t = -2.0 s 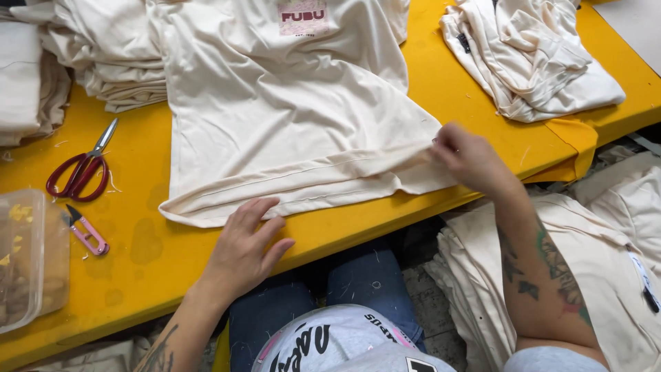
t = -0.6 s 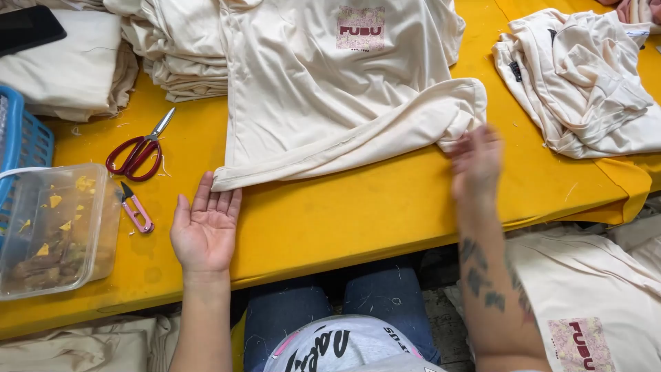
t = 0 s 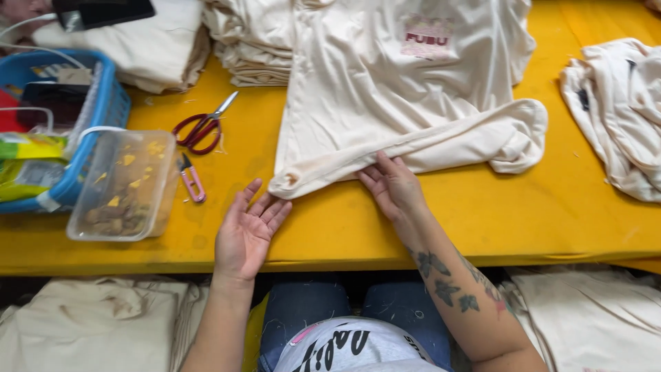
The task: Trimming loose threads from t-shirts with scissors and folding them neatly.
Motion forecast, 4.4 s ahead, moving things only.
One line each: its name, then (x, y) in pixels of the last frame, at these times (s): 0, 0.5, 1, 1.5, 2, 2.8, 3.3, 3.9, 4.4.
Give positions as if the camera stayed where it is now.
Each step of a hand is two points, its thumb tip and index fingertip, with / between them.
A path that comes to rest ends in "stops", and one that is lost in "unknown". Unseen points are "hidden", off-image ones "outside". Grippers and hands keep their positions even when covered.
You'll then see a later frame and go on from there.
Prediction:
red-handled scissors: (209, 123) (203, 124) (230, 125) (333, 175) (326, 174) (329, 173) (330, 176) (331, 175) (347, 167)
left hand: (236, 193)/(257, 178) (210, 132)/(209, 126) (227, 144)/(216, 134) (316, 199)/(325, 165) (310, 196)/(319, 165) (310, 192)/(323, 162) (310, 193)/(321, 168) (312, 192)/(322, 165) (325, 186)/(336, 158)
right hand: (377, 152)/(377, 144) (384, 153)/(385, 144) (388, 151)/(391, 146) (376, 161)/(384, 149) (371, 166)/(377, 152) (369, 169)/(373, 156) (368, 170)/(372, 158) (389, 159)/(392, 151) (382, 164)/(388, 153)

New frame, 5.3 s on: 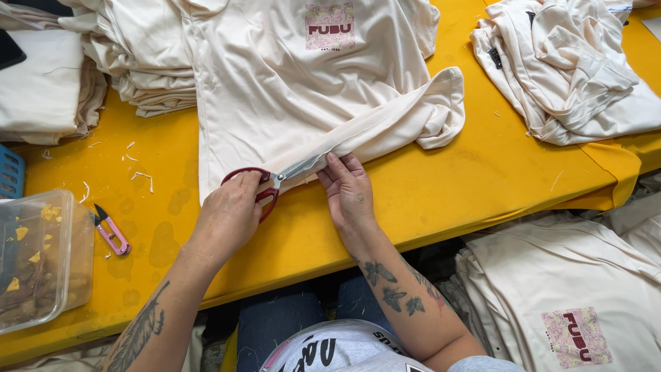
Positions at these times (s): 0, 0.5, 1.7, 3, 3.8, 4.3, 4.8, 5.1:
cream FUBU t-shirt: (310, 77) (310, 80) (311, 82) (306, 86) (302, 89) (298, 92) (298, 99) (298, 105)
red-handled scissors: (273, 182) (285, 173) (294, 170) (162, 187) (153, 177) (203, 184) (267, 193) (324, 229)
left hand: (252, 206)/(259, 177) (267, 193)/(274, 163) (274, 189)/(282, 162) (167, 200)/(158, 187) (154, 192)/(142, 183) (206, 210)/(195, 182) (268, 215)/(267, 185) (331, 244)/(323, 220)
right hand: (329, 155)/(332, 148) (325, 161)/(330, 150) (335, 156)/(341, 148) (440, 135)/(426, 126) (433, 155)/(419, 141) (421, 156)/(406, 143) (398, 164)/(397, 150) (365, 209)/(361, 188)

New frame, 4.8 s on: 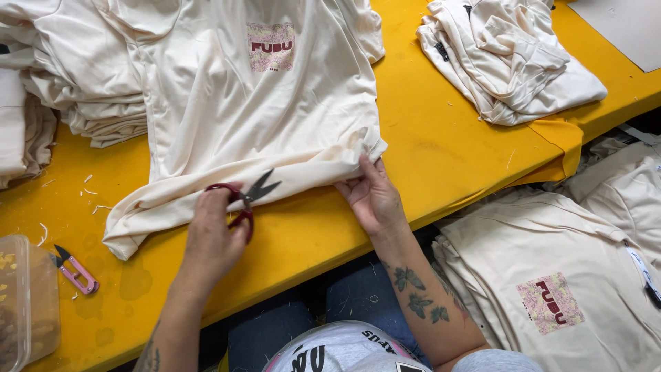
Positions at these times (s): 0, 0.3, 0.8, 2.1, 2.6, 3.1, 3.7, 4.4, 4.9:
cream FUBU t-shirt: (260, 103) (261, 108) (258, 125) (270, 133) (276, 126) (274, 123) (271, 119) (268, 125) (294, 113)
red-handled scissors: (242, 199) (303, 227) (291, 275) (123, 266) (114, 307) (113, 280) (114, 286) (137, 274) (137, 270)
left hand: (245, 222)/(240, 192) (311, 241)/(301, 219) (279, 280)/(279, 262) (131, 284)/(115, 272) (138, 306)/(121, 293) (135, 277)/(110, 270) (131, 287)/(115, 278) (141, 298)/(120, 270) (148, 288)/(128, 269)
right hand: (366, 155)/(364, 142) (339, 202)/(333, 182) (408, 210)/(398, 204) (367, 241)/(358, 222) (171, 252)/(177, 238) (152, 252)/(150, 253) (166, 232)/(167, 233) (163, 213)/(167, 214) (228, 70)/(224, 73)

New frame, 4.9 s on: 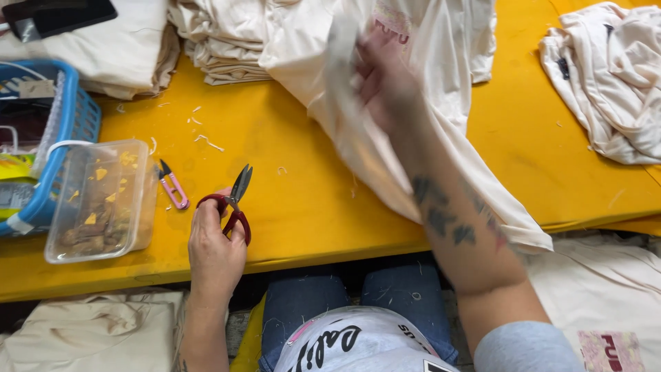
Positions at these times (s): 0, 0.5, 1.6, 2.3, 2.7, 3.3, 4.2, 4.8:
cream FUBU t-shirt: (398, 98) (395, 102) (384, 118) (381, 116) (385, 113) (389, 107) (358, 139) (354, 140)
red-handled scissors: (230, 205) (282, 205) (303, 216) (249, 185) (250, 176) (220, 139) (200, 125) (200, 125)
left hand: (234, 223)/(225, 202) (278, 221)/(272, 204) (304, 236)/(301, 211) (259, 199)/(248, 185) (263, 192)/(250, 183) (235, 155)/(209, 150) (297, 104)/(298, 95) (305, 87)/(301, 72)
right hand: (371, 40)/(363, 42) (445, 172)/(432, 169) (326, 223)/(326, 196) (497, 62)/(507, 65) (483, 28)/(482, 32) (528, 22)/(521, 27) (378, 125)/(378, 121) (335, 136)/(351, 129)

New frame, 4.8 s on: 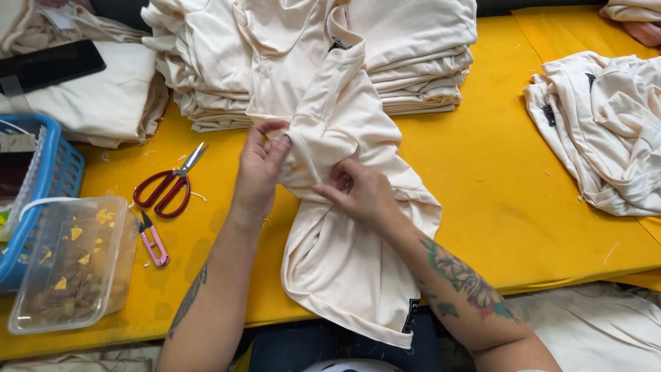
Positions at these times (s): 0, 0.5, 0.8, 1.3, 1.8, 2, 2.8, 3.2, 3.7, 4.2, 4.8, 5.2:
cream FUBU t-shirt: (339, 186) (350, 178) (347, 181) (342, 185) (343, 189) (340, 186) (346, 182) (348, 181) (347, 183) (347, 183) (369, 171) (376, 156)
red-handled scissors: (174, 181) (174, 181) (174, 181) (174, 181) (201, 181) (236, 178) (329, 186) (332, 185) (333, 185) (303, 167) (267, 190) (267, 190)
left hand: (286, 141)/(282, 126) (301, 162)/(296, 142) (279, 138)/(283, 129) (218, 156)/(218, 147) (199, 183)/(182, 175) (225, 176)/(214, 166) (298, 202)/(298, 170) (299, 202)/(299, 172) (296, 202)/(295, 170) (270, 193)/(263, 169) (266, 97)/(259, 88) (277, 33)/(274, 32)
right hand: (316, 189)/(334, 181) (395, 128)/(372, 125) (386, 134)/(364, 137) (358, 158)/(374, 121) (357, 157)/(380, 132) (356, 160)/(383, 131) (350, 162)/(368, 130) (352, 162)/(371, 125) (354, 159)/(372, 127) (368, 155)/(382, 129) (372, 143)/(377, 122) (345, 167)/(344, 148)

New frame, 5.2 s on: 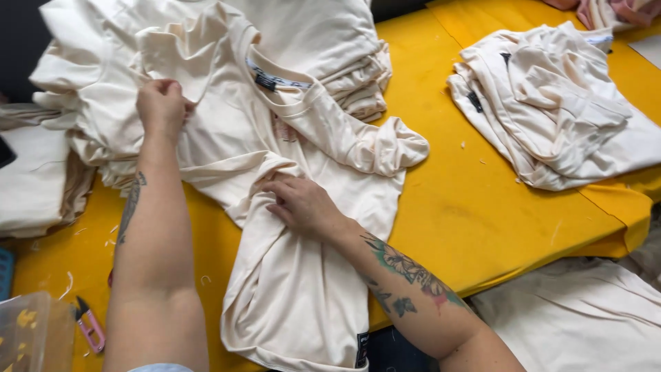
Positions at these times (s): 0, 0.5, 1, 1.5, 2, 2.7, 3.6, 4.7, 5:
cream FUBU t-shirt: (299, 186) (300, 223) (311, 222) (302, 223) (300, 228) (310, 232) (309, 238) (301, 233) (300, 233)
red-handled scissors: (112, 275) (112, 275) (112, 275) (112, 275) (112, 275) (112, 275) (156, 259) (219, 251) (215, 254)
left hand: (180, 82)/(178, 82) (260, 189)/(260, 171) (239, 143)/(230, 127) (240, 156)/(246, 144) (268, 200)/(261, 192) (223, 217)/(222, 207) (168, 266)/(154, 265) (225, 266)/(218, 240) (219, 269)/(213, 243)
right hand: (268, 205)/(262, 187) (281, 178)/(291, 167) (287, 187)/(277, 175) (313, 163)/(304, 161) (301, 167)/(303, 155) (322, 150)/(300, 146) (273, 201)/(283, 154) (260, 210)/(274, 158) (257, 209)/(271, 158)

